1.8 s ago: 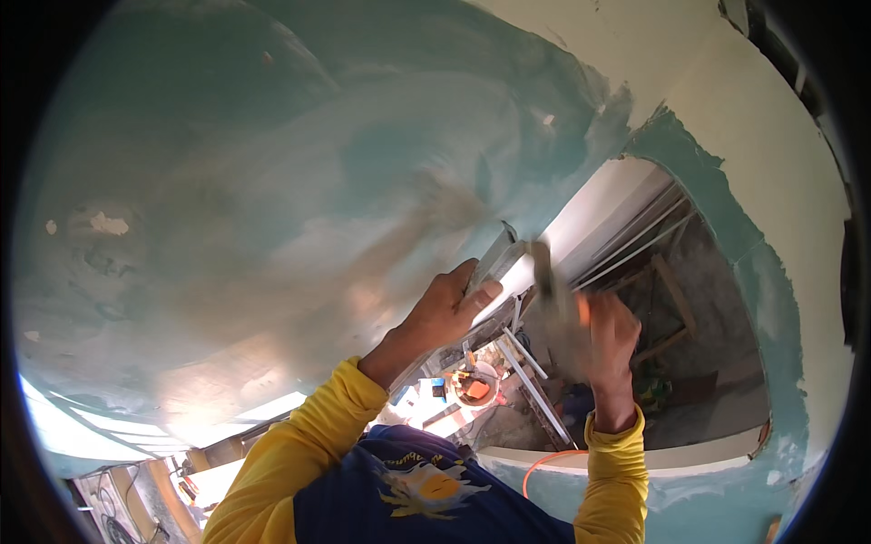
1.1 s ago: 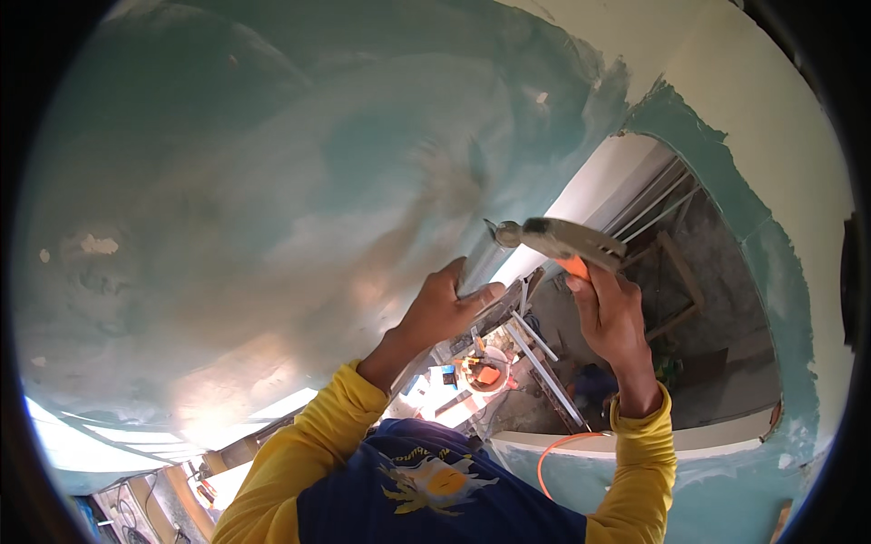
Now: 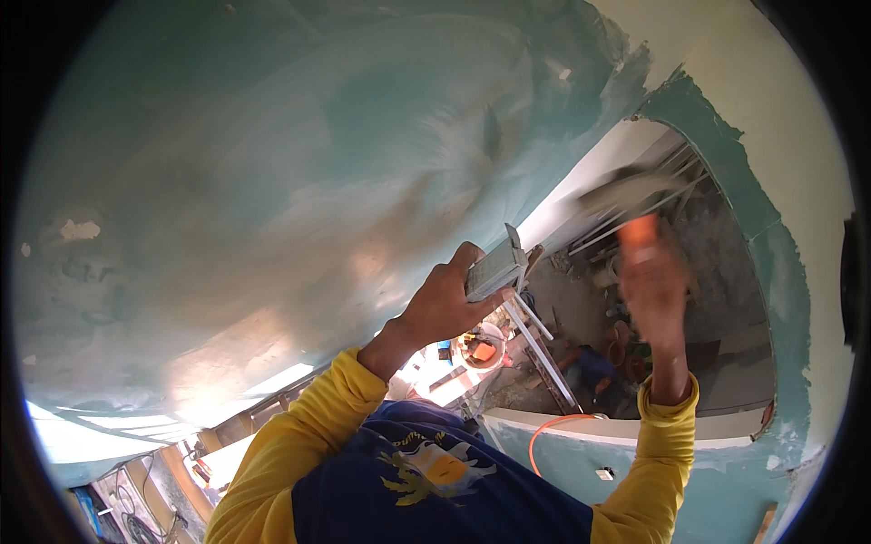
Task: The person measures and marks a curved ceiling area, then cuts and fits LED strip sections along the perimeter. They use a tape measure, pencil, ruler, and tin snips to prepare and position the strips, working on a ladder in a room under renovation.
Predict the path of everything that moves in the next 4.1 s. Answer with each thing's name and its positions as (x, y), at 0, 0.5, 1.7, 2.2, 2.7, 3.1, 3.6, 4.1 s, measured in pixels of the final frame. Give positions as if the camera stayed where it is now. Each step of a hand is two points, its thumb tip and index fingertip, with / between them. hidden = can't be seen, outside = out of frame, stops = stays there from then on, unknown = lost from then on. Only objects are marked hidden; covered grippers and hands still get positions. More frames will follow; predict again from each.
claw hammer with orange and black handle: (638, 238) (599, 243) (496, 368) (483, 333) (483, 323) hidden hidden hidden
long grey metal channel strip: (490, 276) (472, 286) (421, 291) (424, 293) (374, 334) (170, 334) hidden hidden
left hand: (507, 301)/(478, 266) (486, 301)/(461, 269) (421, 280)/(414, 261) (417, 246)/(404, 230) (276, 244)/(259, 164) unknown
right hand: (650, 240)/(632, 236) (605, 249)/(596, 260) (483, 369)/(480, 372) (468, 344)/(471, 341) (407, 379)/(405, 347) (438, 339)/(445, 323) (603, 183)/(617, 168) outside

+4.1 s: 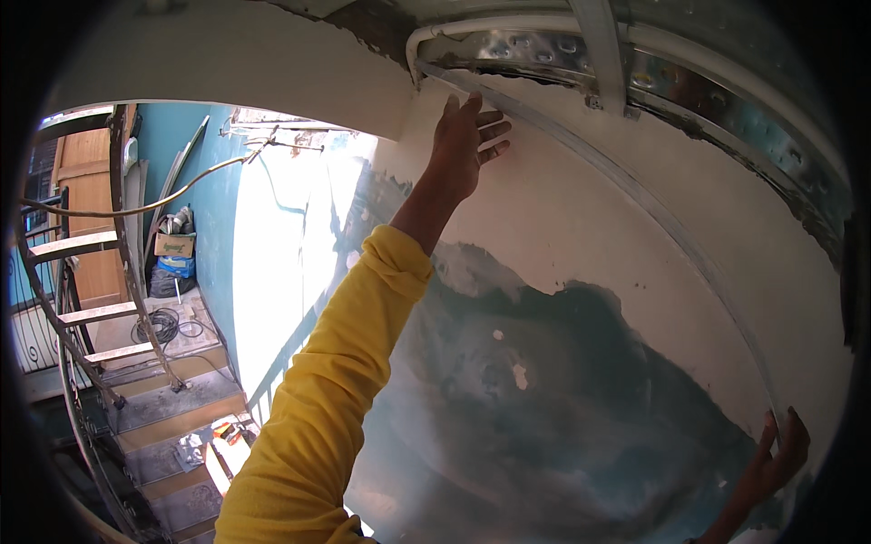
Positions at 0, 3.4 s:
long grey metal channel strip: (656, 211) (668, 106)
left hand: (480, 97)/(483, 101) (474, 56)/(444, 71)

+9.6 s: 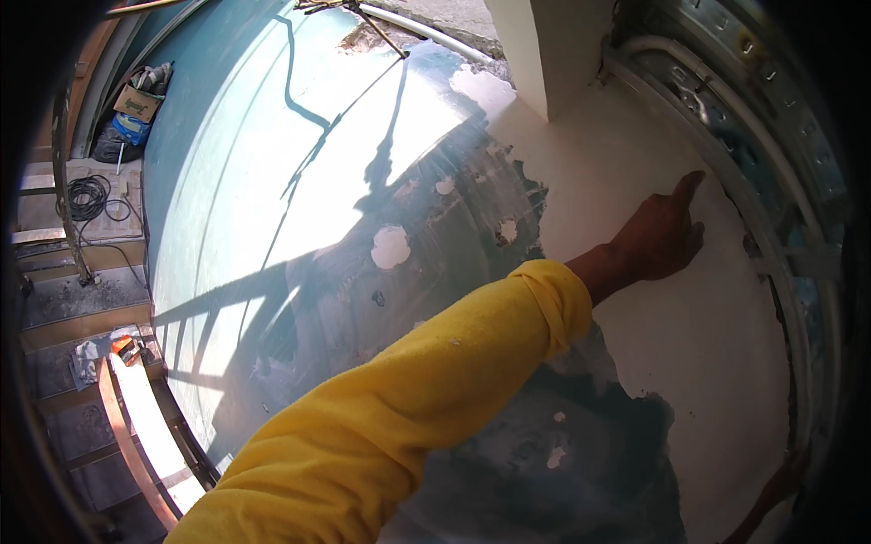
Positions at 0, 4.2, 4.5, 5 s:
long grey metal channel strip: (773, 256) (767, 239) (768, 240) (771, 250)
left hand: (696, 231)/(690, 173) (694, 124)/(629, 91) (698, 119)/(629, 91) (695, 120)/(623, 85)

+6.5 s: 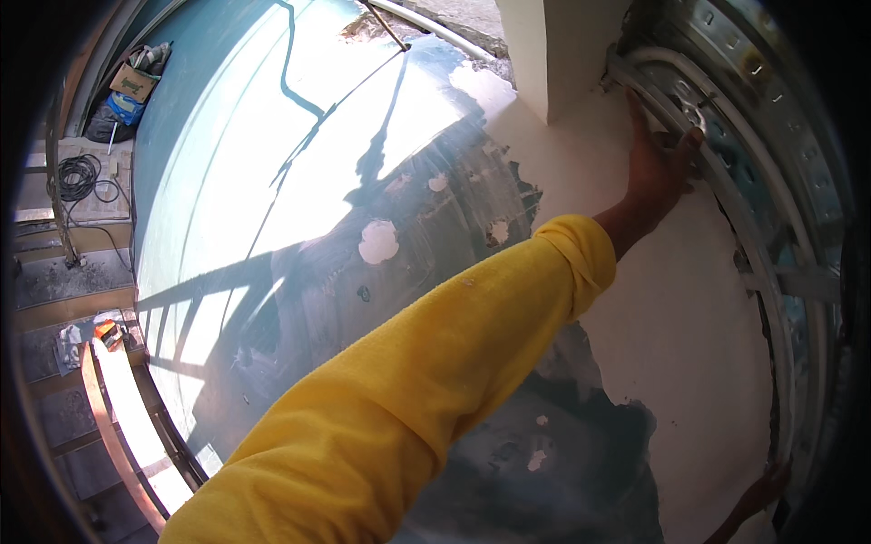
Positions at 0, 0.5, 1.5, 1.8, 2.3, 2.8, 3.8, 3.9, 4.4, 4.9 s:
long grey metal channel strip: (761, 262) (764, 275) (545, 441) (500, 497) (438, 540) outside outside outside outside outside
left hand: (701, 136)/(625, 96) (692, 127)/(629, 92) (636, 336)/(633, 348) (606, 444)/(595, 464) (551, 535)/outside outside (563, 537)/outside (566, 514)/(555, 528) (542, 490)/(533, 504) (454, 536)/(455, 540)
right hand: (778, 461)/(791, 458) (776, 468)/(788, 473) outside outside unknown

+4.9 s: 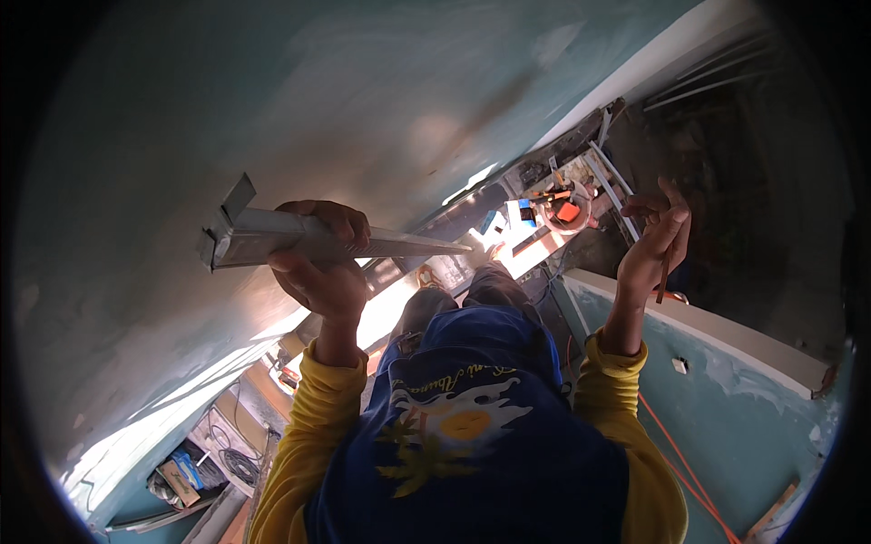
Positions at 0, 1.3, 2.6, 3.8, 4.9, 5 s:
long grey metal channel strip: (365, 242) (329, 285) (329, 285) (329, 285) (329, 285) hidden
pencil: (663, 279) (547, 240) (530, 263) hidden (557, 235) (561, 224)
left hand: (259, 270)/(307, 197) (428, 344)/(409, 347) (439, 341)/(413, 334) (456, 307)/(437, 306) (497, 241)/(486, 238) (509, 216)/(497, 213)
right hand: (684, 209)/(656, 180) (538, 234)/(531, 244) (523, 261)/(519, 268) (533, 232)/(532, 236) (550, 228)/(547, 233) (561, 217)/(558, 221)

